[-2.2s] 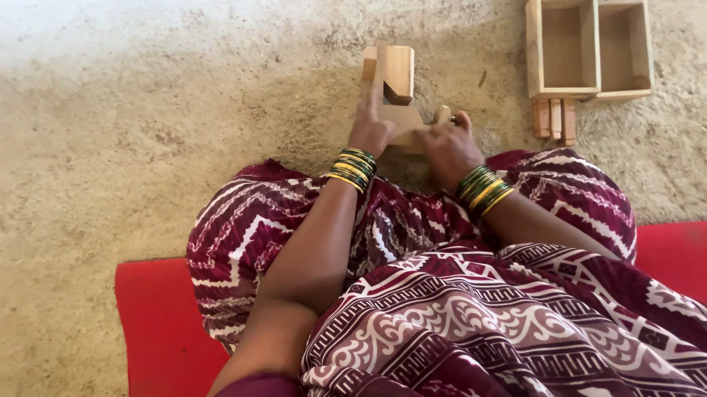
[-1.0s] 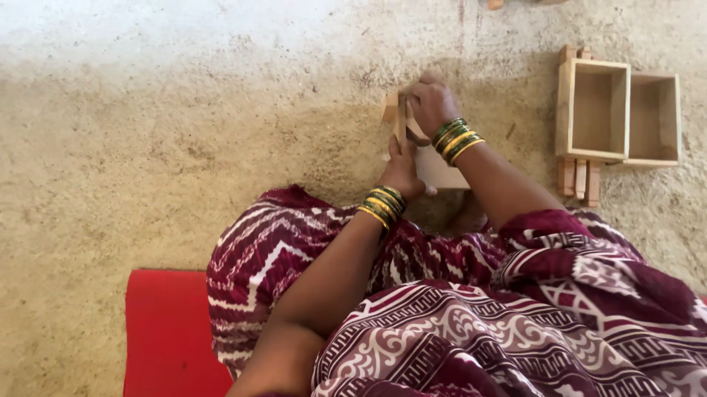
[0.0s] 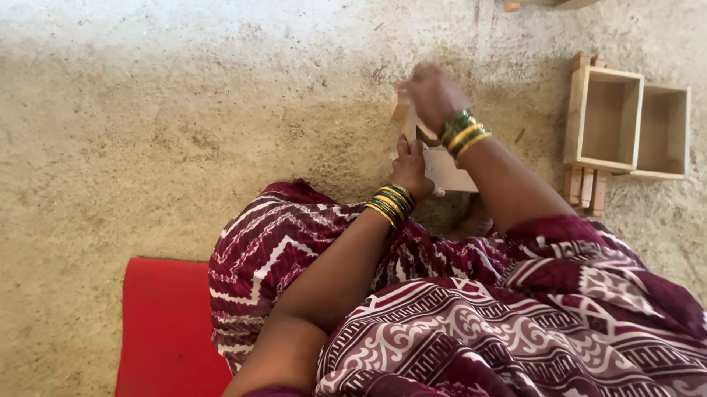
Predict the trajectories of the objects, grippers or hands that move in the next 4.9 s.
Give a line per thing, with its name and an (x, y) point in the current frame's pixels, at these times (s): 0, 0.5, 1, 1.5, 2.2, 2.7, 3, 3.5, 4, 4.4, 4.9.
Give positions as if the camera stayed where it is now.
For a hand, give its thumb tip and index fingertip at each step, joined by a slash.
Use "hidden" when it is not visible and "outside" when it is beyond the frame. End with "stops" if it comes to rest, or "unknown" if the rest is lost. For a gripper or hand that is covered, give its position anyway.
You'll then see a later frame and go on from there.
wooden toy tractor body: (426, 143) (424, 140) (429, 143) (428, 128) (444, 134) (437, 141) (428, 122) (433, 147) (428, 131) (431, 138) (430, 137)
small piece of sandpaper: (402, 88) hidden hidden hidden hidden hidden hidden (417, 105) hidden hidden hidden
left hand: (442, 193)/(421, 145) (441, 190)/(420, 141) (440, 191)/(423, 146) (443, 174)/(418, 116) (451, 165)/(420, 108) (449, 178)/(419, 116) (440, 180)/(423, 132) (442, 186)/(419, 123) (442, 186)/(420, 128) (429, 182)/(416, 143) (435, 167)/(414, 134)
right hand: (407, 92)/(408, 91) (429, 125)/(417, 119) (430, 110)/(424, 107) (430, 132)/(420, 114) (472, 101)/(472, 101) (569, 97)/(556, 107) (426, 149)/(414, 136) (426, 123)/(418, 114) (442, 152)/(423, 141) (443, 208)/(433, 167) (455, 173)/(448, 149)

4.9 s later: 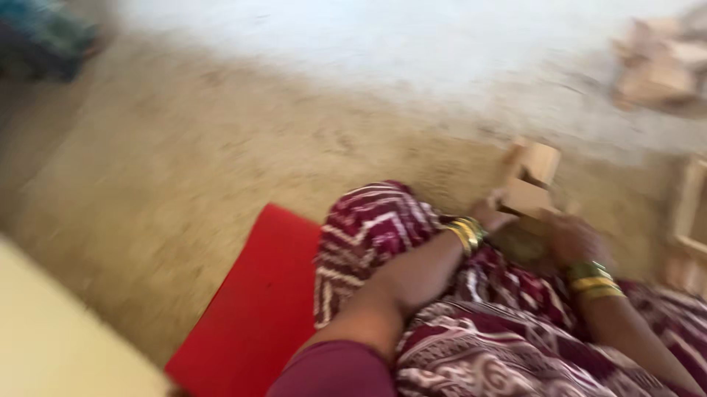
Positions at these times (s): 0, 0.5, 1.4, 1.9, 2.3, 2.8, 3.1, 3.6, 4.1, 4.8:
wooden toy tractor body: (528, 190) (527, 185) (532, 192) (531, 202) (515, 182) (498, 190) (508, 198) (510, 203) (510, 206) (530, 201)
small piece of sandpaper: hidden hidden hidden (591, 203) (569, 202) (540, 199) (555, 187) (523, 156) (538, 161) (550, 168)
left hand: (527, 214)/(513, 186) (526, 201)/(508, 181) (519, 208)/(515, 186) (513, 211)/(510, 185) (495, 187)/(499, 186) (488, 182)/(497, 182) (498, 195)/(506, 183) (505, 201)/(509, 184) (508, 197)/(503, 183) (540, 211)/(525, 174)
right hand: (545, 233)/(542, 211) (550, 228)/(545, 209) (539, 227)/(543, 219) (591, 206)/(591, 207) (557, 193)/(547, 190) (545, 200)/(538, 195) (560, 193)/(554, 186) (534, 169)/(521, 159) (543, 161)/(534, 156) (557, 184)/(545, 168)

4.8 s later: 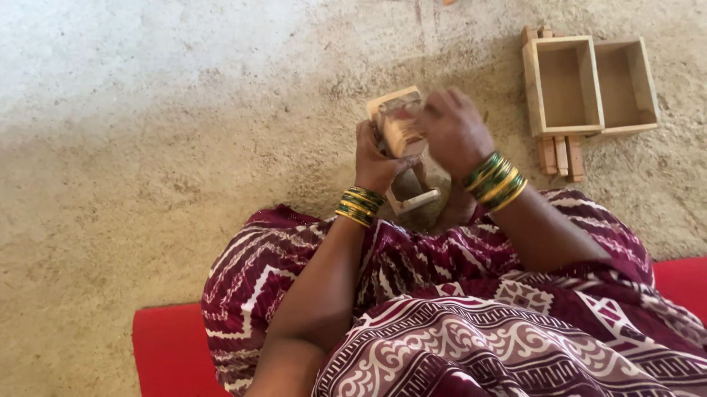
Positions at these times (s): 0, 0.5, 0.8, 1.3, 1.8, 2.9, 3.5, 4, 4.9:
wooden toy tractor body: (404, 150) (405, 147) (403, 148) (410, 151) (415, 151) (419, 153) (422, 156) (391, 139) (404, 149)
small piece of sandpaper: (405, 111) (420, 103) (407, 106) (414, 108) (434, 110) (424, 102) (421, 112) (452, 137) hidden
left hand: (418, 156)/(386, 123) (420, 155)/(386, 123) (419, 154)/(385, 124) (424, 164)/(395, 125) (422, 167)/(397, 123) (425, 172)/(403, 126) (428, 175)/(408, 123) (403, 134)/(365, 112) (385, 134)/(407, 138)
right hand: (421, 127)/(401, 114) (439, 103)/(425, 102) (433, 111)/(416, 110) (431, 116)/(418, 109) (450, 103)/(435, 103) (433, 98)/(429, 99) (427, 103)/(420, 101) (462, 133)/(457, 137) (440, 143)/(433, 137)

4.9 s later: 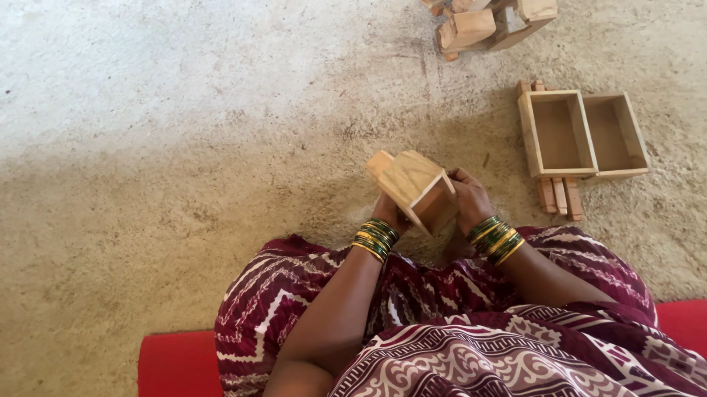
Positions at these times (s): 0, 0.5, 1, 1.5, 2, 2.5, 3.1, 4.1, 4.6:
wooden toy tractor body: (413, 187) (427, 182) (382, 180) (382, 173) (394, 171) (398, 175) (404, 175) (402, 170) (402, 168)
small piece of sandpaper: hidden hidden (439, 182) (430, 177) (428, 159) (420, 159) (434, 174) (417, 183) (427, 187)
left hand: (395, 173)/(415, 177) (418, 177)/(424, 174) (366, 176)/(369, 170) (354, 163)/(363, 162) (361, 157)/(380, 162) (362, 158)/(389, 165) (370, 157)/(395, 164) (368, 151)/(390, 161) (366, 152)/(389, 161)
right hand: (447, 182)/(441, 177) (450, 183)/(442, 174) (441, 178)/(435, 180) (436, 179)/(431, 174) (435, 170)/(428, 164) (429, 168)/(424, 158) (436, 181)/(435, 174) (421, 180)/(417, 179) (429, 183)/(429, 184)

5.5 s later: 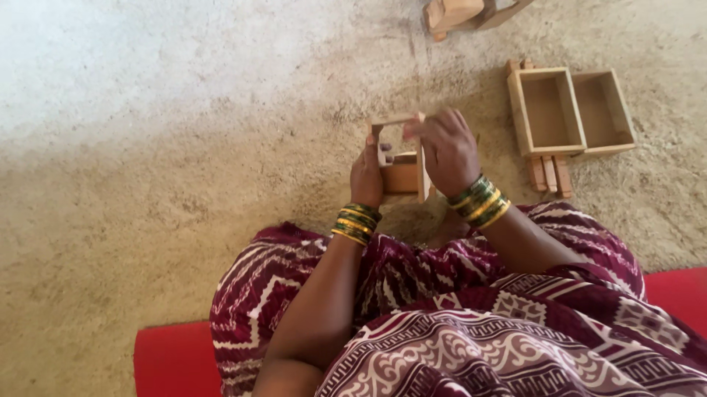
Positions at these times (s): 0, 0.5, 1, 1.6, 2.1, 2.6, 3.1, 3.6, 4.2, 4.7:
wooden toy tractor body: (400, 161) (402, 157) (398, 151) (404, 149) (403, 154) (409, 155) (402, 155) (416, 167) (401, 152) (399, 158)
small piece of sandpaper: (413, 126) hidden hidden hidden hidden hidden hidden hidden (434, 174) (429, 167)
left hand: (367, 138)/(387, 146) (370, 141)/(391, 151) (367, 139)/(388, 152) (373, 140)/(393, 153) (378, 142)/(397, 152) (381, 142)/(399, 146) (374, 141)/(390, 142) (394, 145)/(395, 145) (387, 155)/(381, 145) (386, 167)/(380, 155)
right hand: (418, 127)/(410, 132) (421, 163)/(415, 162) (412, 194)/(413, 186) (416, 220)/(409, 193) (408, 180)/(411, 174) (410, 192)/(412, 186) (417, 208)/(416, 196) (422, 157)/(424, 151) (439, 178)/(435, 172) (425, 170)/(421, 164)

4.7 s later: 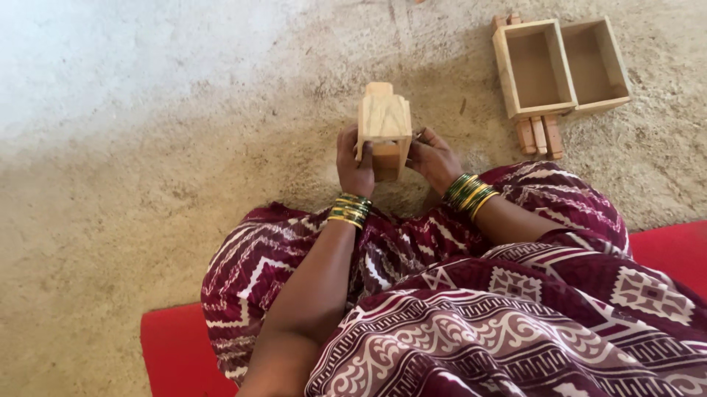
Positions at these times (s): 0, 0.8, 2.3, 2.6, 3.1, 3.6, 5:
small piece of sandpaper: (416, 137) (405, 137) (394, 140) (373, 152) (374, 166) (377, 158) (392, 147)
left hand: (371, 139)/(364, 127) (379, 165)/(365, 142) (371, 158)/(365, 149) (361, 161)/(356, 143) (358, 167)/(353, 142) (362, 161)/(356, 138) (379, 148)/(363, 121)
right hand: (413, 140)/(408, 134) (407, 138)/(401, 136) (415, 147)/(415, 146) (389, 192)/(378, 164) (377, 192)/(372, 151) (379, 188)/(373, 151) (391, 188)/(390, 176)

